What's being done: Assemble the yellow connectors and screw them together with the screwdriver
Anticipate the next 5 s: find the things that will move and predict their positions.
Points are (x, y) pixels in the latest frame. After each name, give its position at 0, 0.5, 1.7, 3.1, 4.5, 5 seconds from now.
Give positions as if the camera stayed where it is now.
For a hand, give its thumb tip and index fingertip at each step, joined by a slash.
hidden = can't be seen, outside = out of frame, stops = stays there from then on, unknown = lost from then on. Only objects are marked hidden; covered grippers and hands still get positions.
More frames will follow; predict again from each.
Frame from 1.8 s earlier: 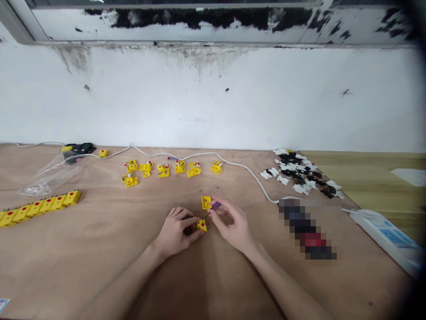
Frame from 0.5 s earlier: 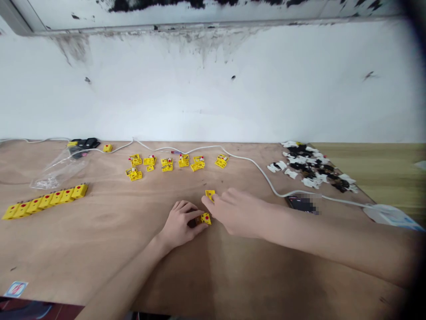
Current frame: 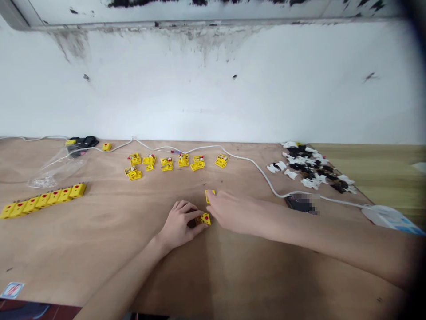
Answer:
purple-handled screwdriver: hidden hidden (220, 176) (221, 200) (220, 204) (220, 205)
left hand: (207, 225)/(207, 215) (207, 224)/(207, 215) (206, 224)/(208, 213) (198, 211)/(202, 210) (199, 220)/(203, 222) (200, 221)/(205, 222)
right hand: (219, 210)/(216, 209) (217, 209)/(214, 210) (224, 172)/(222, 174) (226, 196)/(221, 196) stops

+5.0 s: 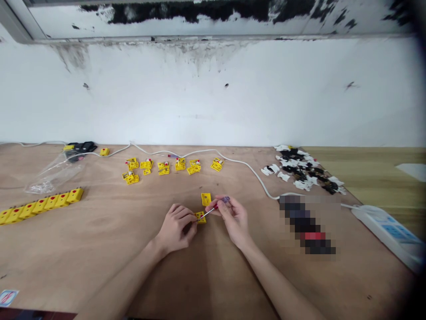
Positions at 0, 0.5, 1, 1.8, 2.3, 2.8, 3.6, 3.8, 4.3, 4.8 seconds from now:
purple-handled screwdriver: (214, 207) (219, 204) (218, 205) (208, 213) (208, 213) (210, 217) hidden hidden hidden (211, 208)
left hand: (196, 224)/(201, 224) (199, 226)/(201, 210) (199, 224)/(201, 211) (200, 224)/(203, 213) stops
right hand: (219, 202)/(216, 199) (221, 201)/(219, 198) (218, 203)/(217, 200) (212, 215)/(205, 208) (211, 216)/(203, 204) (214, 215)/(203, 201) (211, 216)/(204, 208) (211, 216)/(202, 210) (210, 217)/(200, 207) (212, 211)/(203, 198)

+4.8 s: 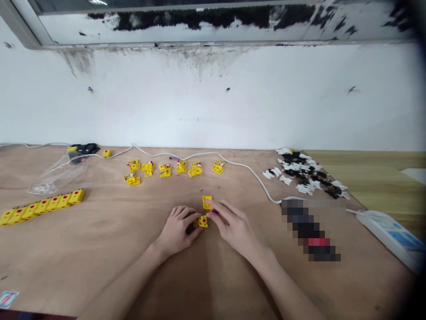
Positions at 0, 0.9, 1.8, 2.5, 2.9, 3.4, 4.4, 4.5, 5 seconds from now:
yellow connector cover: (207, 202) (207, 203) (221, 217) (228, 221) (222, 227) (207, 224) (204, 224) (204, 224) (204, 218)
right hand: (214, 214)/(205, 201) (210, 200)/(214, 190) (228, 225)/(216, 205) (232, 219)/(222, 208) (227, 233)/(219, 215) (209, 230)/(207, 219) (204, 233)/(204, 219) (204, 231)/(204, 218) (216, 214)/(208, 215)

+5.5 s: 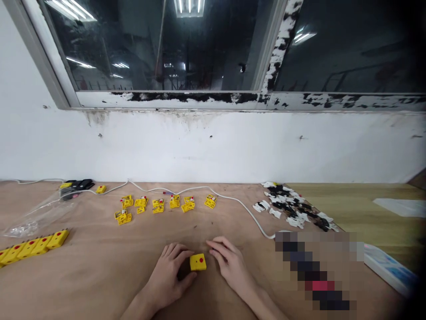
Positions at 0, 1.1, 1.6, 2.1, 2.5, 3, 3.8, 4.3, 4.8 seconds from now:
purple-handled screwdriver: hidden hidden hidden hidden (238, 243) (229, 247) (222, 239) (220, 241) (223, 239)

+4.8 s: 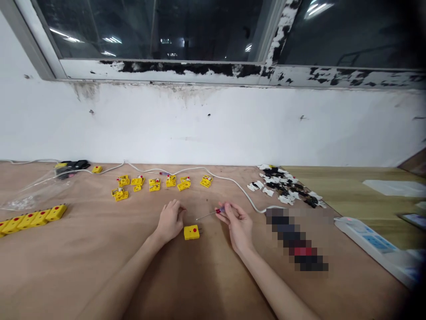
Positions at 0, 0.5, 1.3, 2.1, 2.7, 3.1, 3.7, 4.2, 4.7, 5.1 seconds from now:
purple-handled screwdriver: (216, 212) (213, 212) (213, 211) (191, 197) (223, 193) (226, 202) (225, 203) (218, 198) (198, 206) (197, 207)
small metal screw: hidden hidden hidden hidden hidden hidden hidden (215, 220) (193, 228) (191, 229)
left hand: (183, 211)/(186, 214) (189, 217)/(189, 220) (189, 216)/(189, 219) (186, 212)/(184, 216) (189, 214)/(188, 219) (193, 221)/(192, 225) (194, 224)/(193, 224) (195, 240)/(195, 223) (192, 242)/(193, 228) (192, 242)/(193, 228)
right hand: (226, 204)/(225, 204) (223, 206)/(223, 206) (222, 206)/(224, 204) (193, 195)/(191, 183) (219, 188)/(218, 183) (219, 198)/(219, 196) (220, 199)/(219, 196) (215, 191)/(214, 184) (197, 200)/(196, 192) (196, 201)/(195, 193)

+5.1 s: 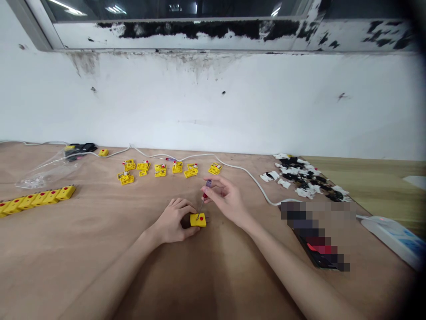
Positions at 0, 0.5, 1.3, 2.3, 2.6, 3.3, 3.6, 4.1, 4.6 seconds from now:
purple-handled screwdriver: (204, 196) (204, 196) (202, 197) (199, 200) (199, 201) (202, 199) (199, 199) (199, 207) (198, 202)
left hand: (198, 230)/(199, 216) (197, 230)/(199, 216) (199, 230)/(199, 215) (197, 219)/(200, 221) (198, 224)/(200, 218) stops
right hand: (204, 189)/(203, 180) (203, 189)/(203, 180) (201, 191)/(201, 183) (200, 199)/(193, 187) (199, 200)/(194, 192) (198, 199)/(189, 187) (198, 200)/(189, 184) (198, 202)/(187, 197) (200, 201)/(187, 192)

